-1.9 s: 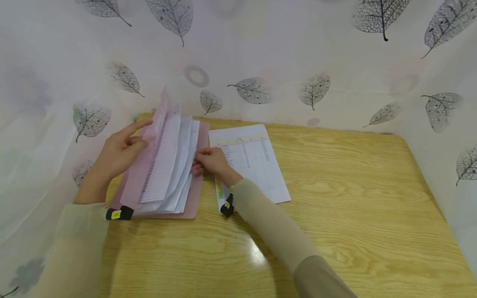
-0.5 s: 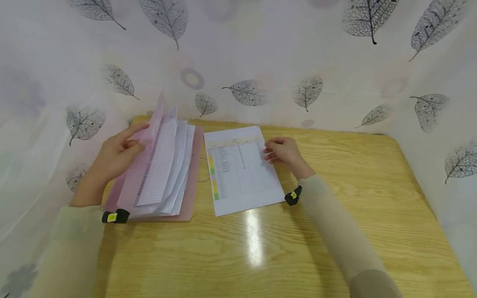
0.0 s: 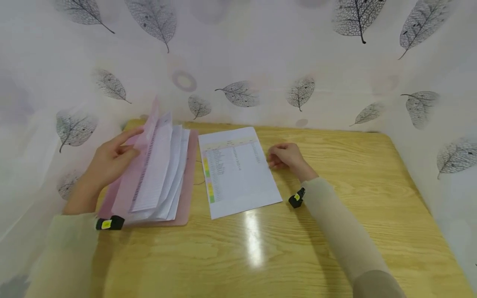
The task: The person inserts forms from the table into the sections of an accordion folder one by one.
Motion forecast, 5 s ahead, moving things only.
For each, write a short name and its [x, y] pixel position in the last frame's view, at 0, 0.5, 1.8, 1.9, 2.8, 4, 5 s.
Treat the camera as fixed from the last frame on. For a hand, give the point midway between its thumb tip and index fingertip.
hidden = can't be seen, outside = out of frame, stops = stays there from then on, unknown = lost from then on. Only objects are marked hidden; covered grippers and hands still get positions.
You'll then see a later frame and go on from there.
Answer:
printed paper form: [238, 171] [238, 171] [237, 171] [236, 171] [234, 168] [224, 161] [215, 162]
right hand: [268, 150] [266, 151] [261, 151] [261, 151] [260, 151] [253, 148] [244, 146]

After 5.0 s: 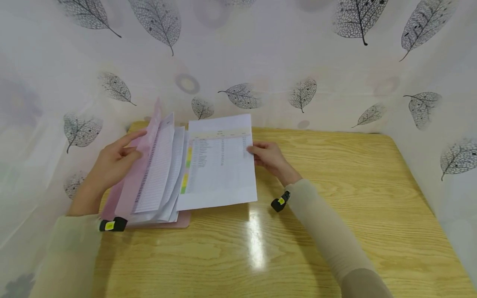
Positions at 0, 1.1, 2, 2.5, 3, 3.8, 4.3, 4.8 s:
printed paper form: [218, 162] [203, 166] [187, 172] [184, 175] [184, 175] [180, 177] hidden hidden
right hand: [247, 147] [233, 152] [213, 159] [200, 164] [203, 166] [188, 166] stops

